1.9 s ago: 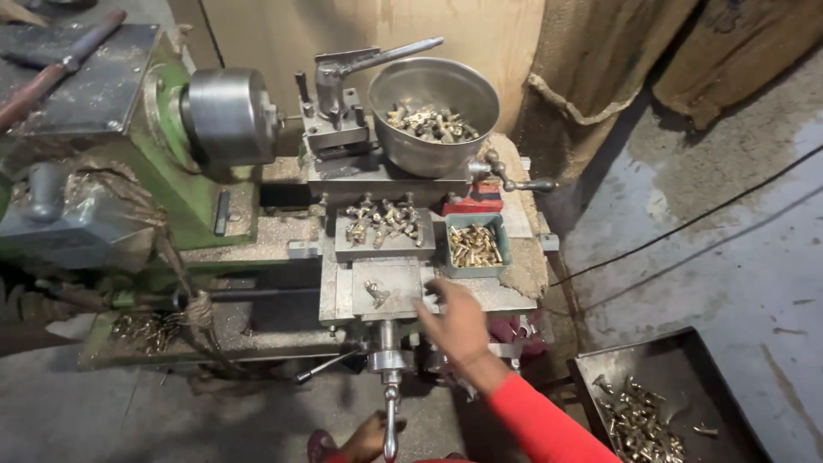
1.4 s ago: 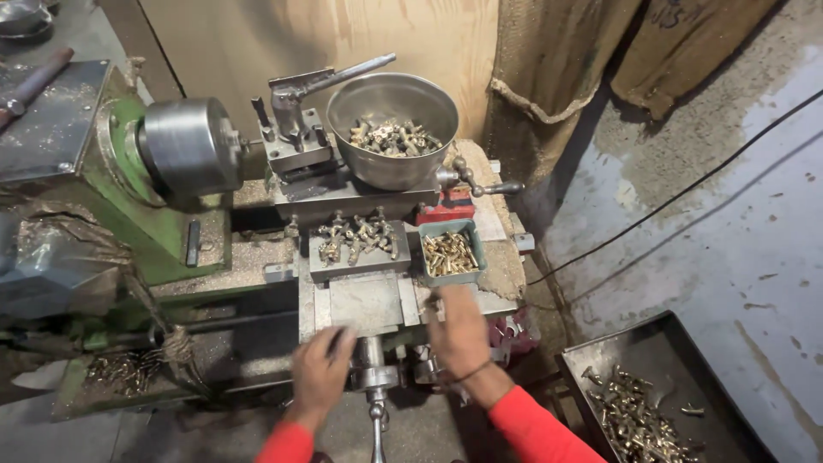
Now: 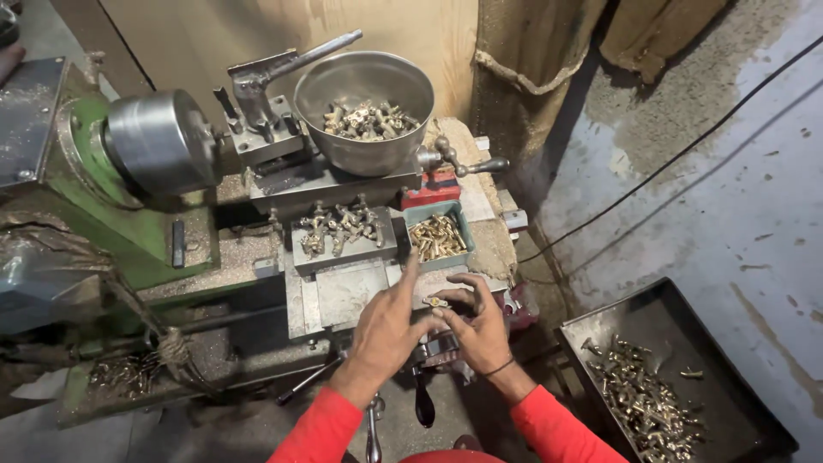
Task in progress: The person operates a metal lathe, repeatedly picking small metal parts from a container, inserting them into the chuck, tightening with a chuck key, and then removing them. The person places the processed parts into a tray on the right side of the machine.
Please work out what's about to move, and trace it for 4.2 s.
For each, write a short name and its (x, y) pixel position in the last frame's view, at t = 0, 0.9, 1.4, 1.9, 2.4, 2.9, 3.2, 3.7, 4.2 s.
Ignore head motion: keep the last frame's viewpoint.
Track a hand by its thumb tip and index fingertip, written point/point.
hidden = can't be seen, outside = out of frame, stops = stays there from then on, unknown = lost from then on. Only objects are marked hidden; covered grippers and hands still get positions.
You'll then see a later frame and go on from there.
small brass T-shaped fitting: hidden hidden hidden hidden (385, 210) (353, 278) stops
steel handwheel with black grip: (444, 350) (444, 350) (444, 350) (444, 350) (444, 350) (436, 338) (431, 330) (444, 340) (451, 353)
chrome cross-slide crank: (372, 409) (372, 409) (372, 409) (372, 409) (372, 409) (372, 409) (377, 382) (379, 392) (390, 411)
right hand: (437, 312)/(452, 278) (613, 333)/(615, 314) (387, 102)/(395, 92) (361, 99)/(360, 96) (386, 225)/(383, 205) (375, 304)/(369, 283) (468, 327)/(486, 301) (490, 354)/(494, 348) (428, 382)/(435, 376)

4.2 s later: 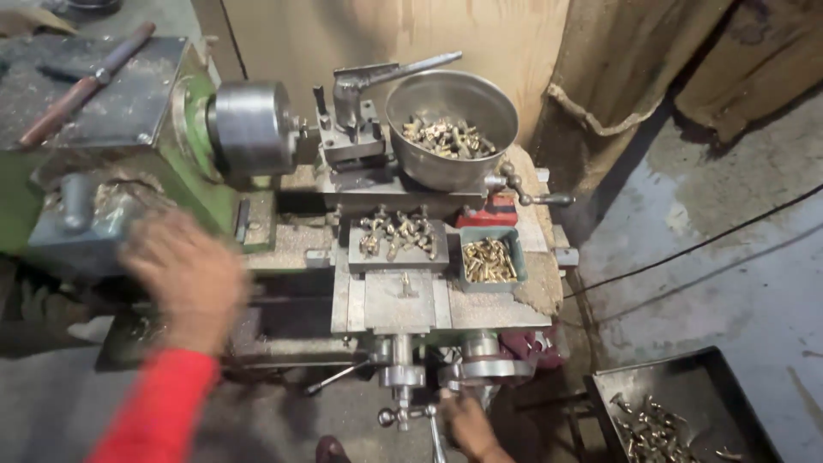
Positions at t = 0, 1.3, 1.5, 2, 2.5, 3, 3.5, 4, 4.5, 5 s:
T-handle chuck key: (100, 77) (100, 77) (100, 77) (100, 77) (100, 77) (73, 70) (191, 40) (213, 52) (190, 54) (201, 57)
round steel lathe chuck: (253, 129) (253, 129) (253, 129) (215, 118) (215, 106) (209, 94) (205, 114) (189, 109) stops
left hand: (222, 240)/(168, 216) (124, 199)/(91, 171) (236, 179)/(184, 134) (234, 155)/(196, 59) (232, 157)/(203, 68) (227, 124)/(207, 84) (249, 162)/(236, 115) (163, 48)/(135, 19) (170, 45)/(66, 46) (213, 62)/(178, 65)
right hand: (447, 393)/(453, 388) (495, 392)/(513, 372) unknown

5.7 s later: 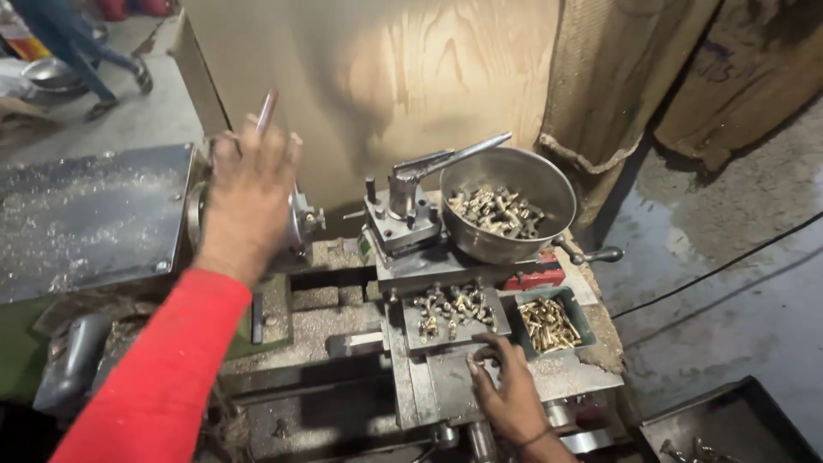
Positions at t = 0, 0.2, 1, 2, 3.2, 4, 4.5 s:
T-handle chuck key: (242, 174) (237, 190) (237, 190) (242, 180) (245, 179) (250, 173) (251, 172)
small brass T-shaped fitting: (486, 364) (500, 363) (482, 356) (389, 309) (391, 320) (380, 344) (338, 373)
left hand: (265, 177)/(287, 132) (328, 235)/(313, 196) (403, 313)/(424, 286) (254, 174)/(235, 158) (258, 176)/(235, 151) (254, 167)/(243, 159) (266, 180)/(254, 167)
right hand: (476, 370)/(481, 338) (496, 371)/(500, 336) (486, 365)/(487, 348) (384, 319)/(400, 285) (386, 325)/(399, 307) (375, 351)/(398, 306) (338, 383)/(348, 363)

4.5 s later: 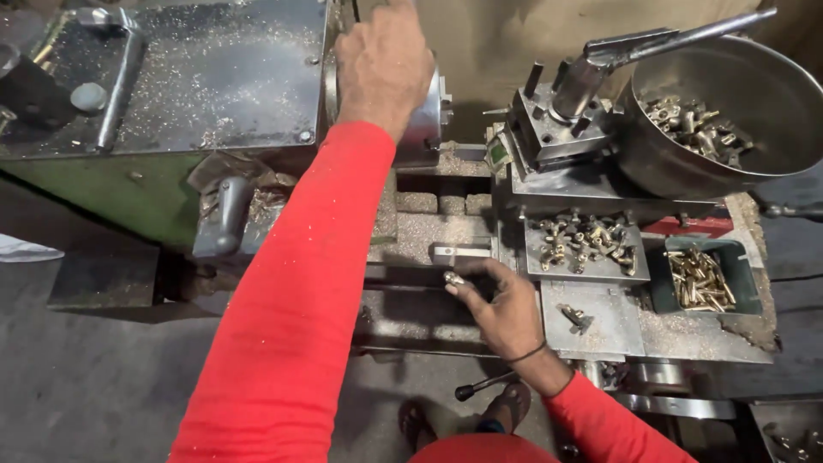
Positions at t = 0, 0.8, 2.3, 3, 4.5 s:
T-handle chuck key: (390, 32) (401, 38) (404, 32) (403, 42) (399, 44)
small brass T-shaped fitting: (454, 279) (462, 280) (436, 116) (442, 117) hidden
left hand: (406, 44)/(394, 26) (413, 38)/(396, 7) (413, 31)/(388, 0) (402, 76)/(368, 19) (365, 70)/(366, 56)
right hand: (452, 289)/(464, 271) (465, 292)/(497, 242) (448, 109)/(446, 105) (454, 113)/(446, 111) (402, 83)/(466, 51)

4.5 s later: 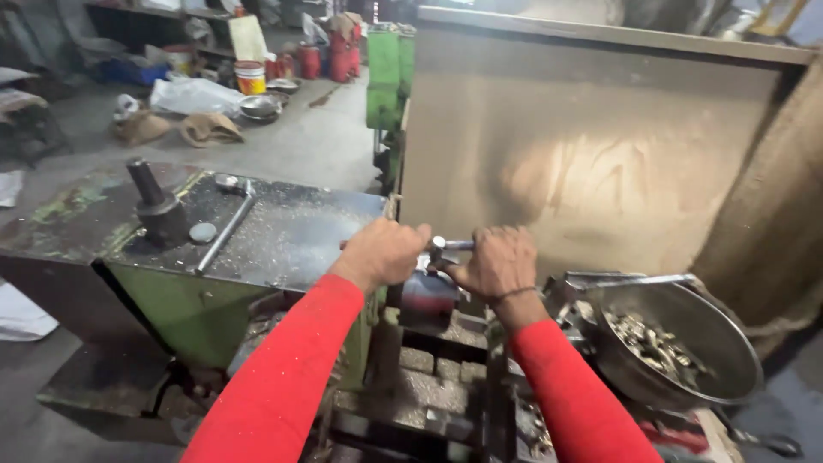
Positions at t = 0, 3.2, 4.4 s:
T-handle chuck key: (437, 244) (311, 230) (311, 230)
left hand: (409, 253)/(411, 244) (417, 424)/(386, 388) unknown

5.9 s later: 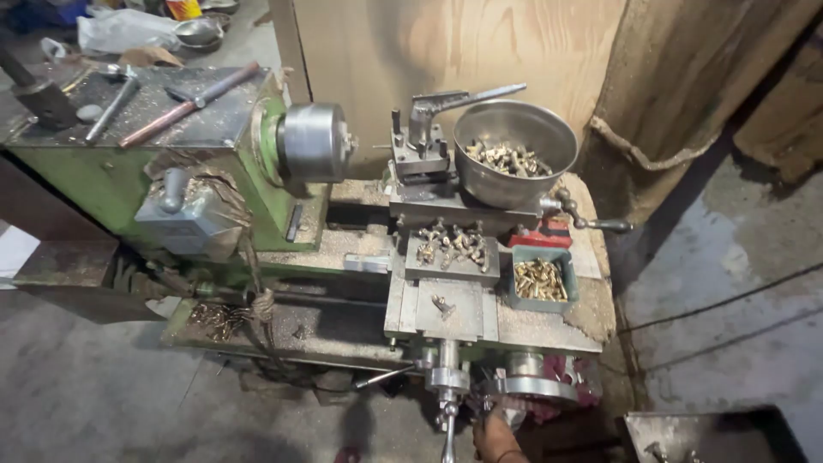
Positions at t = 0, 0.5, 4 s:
right hand: (478, 436)/(494, 421) (547, 408)/(563, 408) (406, 348)/(411, 335)

